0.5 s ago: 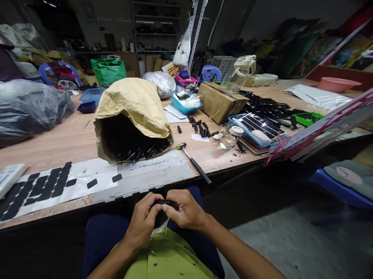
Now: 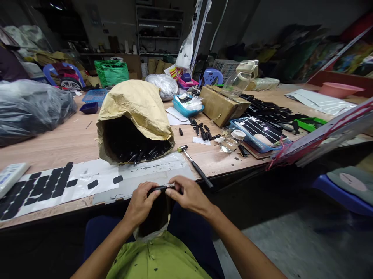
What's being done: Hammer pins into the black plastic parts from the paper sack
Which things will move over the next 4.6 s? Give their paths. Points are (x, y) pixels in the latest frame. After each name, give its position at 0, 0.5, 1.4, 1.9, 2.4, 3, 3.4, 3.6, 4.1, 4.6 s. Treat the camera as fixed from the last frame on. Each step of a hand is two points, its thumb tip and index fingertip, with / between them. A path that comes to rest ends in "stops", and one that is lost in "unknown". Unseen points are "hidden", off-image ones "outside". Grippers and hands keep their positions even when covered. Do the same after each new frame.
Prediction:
small hammer with yellow tip: (195, 165) (195, 162) (170, 184) (175, 178) (193, 162) (193, 162) (193, 162) (193, 161) (193, 162) (186, 165)
black plastic part: (163, 188) (156, 174) (156, 175) (157, 174) (159, 182) (158, 211) hidden hidden hidden hidden
left hand: (159, 190)/(162, 188) (158, 175)/(157, 170) (158, 176)/(158, 173) (157, 176)/(158, 174) (161, 187)/(161, 185) (163, 213)/(163, 207) (139, 155)/(138, 155) (133, 151)/(131, 151) (153, 169)/(153, 166) (156, 171)/(156, 169)
right hand: (170, 188)/(174, 186) (196, 165)/(194, 164) (175, 190)/(169, 177) (179, 183)/(174, 173) (193, 164)/(192, 158) (193, 165)/(192, 157) (193, 165)/(191, 156) (193, 165)/(191, 156) (191, 163)/(191, 156) (186, 168)/(183, 158)

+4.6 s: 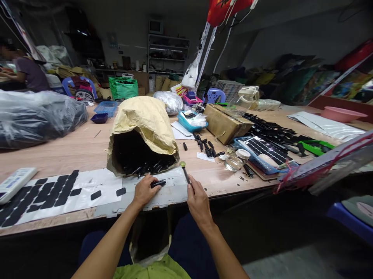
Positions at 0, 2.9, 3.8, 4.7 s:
small hammer with yellow tip: (189, 182) (196, 177) (197, 177) (192, 180)
black plastic part: hidden hidden (133, 174) (158, 184)
left hand: (158, 186)/(159, 183) (162, 250)/(168, 249) (134, 174)/(133, 172) (158, 186)/(159, 182)
right hand: (190, 185)/(187, 174) (195, 177)/(195, 170) (195, 177)/(195, 170) (191, 180)/(188, 175)

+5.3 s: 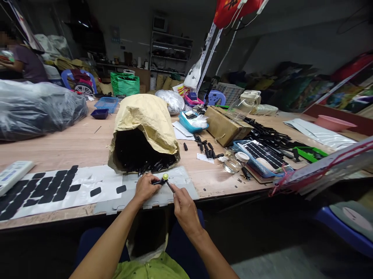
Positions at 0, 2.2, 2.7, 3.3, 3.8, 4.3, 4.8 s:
small hammer with yellow tip: (175, 194) (198, 181) (199, 182) (198, 182) (199, 182) (198, 181) (192, 182)
black plastic part: hidden hidden hidden hidden hidden (149, 175) (155, 182)
right hand: (177, 194)/(171, 183) (195, 176)/(193, 170) (195, 177)/(194, 171) (194, 176)/(193, 170) (195, 176)/(194, 170) (194, 176)/(194, 170) (191, 180)/(189, 175)

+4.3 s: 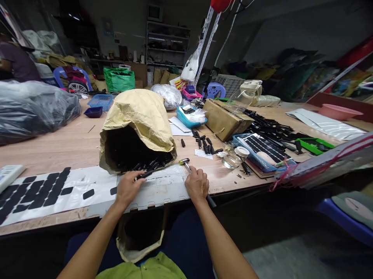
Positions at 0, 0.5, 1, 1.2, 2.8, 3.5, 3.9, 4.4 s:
small hammer with yellow tip: (195, 179) (188, 181) (168, 194) (168, 193) (195, 180) (195, 179) (196, 179) (188, 178)
black plastic part: (144, 175) (151, 182) (151, 182) (152, 181) hidden hidden hidden hidden
left hand: (143, 176)/(143, 171) (151, 184)/(152, 181) (152, 184)/(153, 181) (152, 184)/(153, 181) (155, 228)/(156, 219) (123, 162)/(119, 159) (150, 180)/(149, 177) (151, 181)/(152, 178)
right hand: (191, 174)/(191, 168) (187, 178)/(185, 173) (168, 193)/(163, 181) (166, 192)/(161, 180) (188, 171)/(187, 164) (188, 171)/(187, 163) (188, 172)/(187, 163) (185, 174)/(182, 165)

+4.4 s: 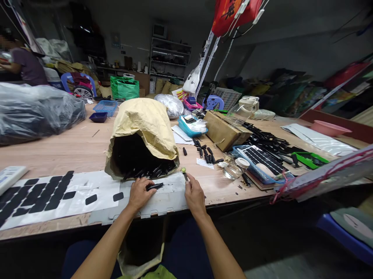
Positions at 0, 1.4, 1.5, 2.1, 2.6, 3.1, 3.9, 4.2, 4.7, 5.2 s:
small hammer with yellow tip: (191, 187) (196, 189) (196, 189) (196, 189) (196, 190) (196, 189) (192, 186) (173, 199) (167, 199) (195, 191)
right hand: (187, 182)/(185, 174) (190, 180)/(187, 173) (189, 180)/(187, 173) (188, 181)/(187, 172) (188, 181)/(187, 172) (188, 181)/(186, 172) (189, 179)/(186, 171) (172, 193)/(168, 182) (165, 195)/(160, 183) (189, 181)/(187, 175)

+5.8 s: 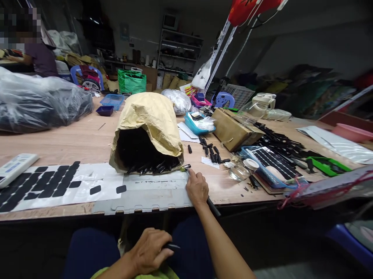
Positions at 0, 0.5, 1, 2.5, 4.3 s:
small hammer with yellow tip: (199, 188) (200, 188) (199, 188) (174, 196) (200, 189)
black plastic part: hidden hidden (133, 169) (158, 184) hidden
left hand: (171, 252)/(172, 246) (160, 235)/(162, 230) (134, 168)/(132, 165) (160, 186)/(160, 183) (161, 247)/(163, 238)
right hand: (191, 177)/(190, 170) (191, 177)/(190, 170) (191, 177)/(190, 170) (174, 190)/(169, 179) (193, 178)/(192, 170)

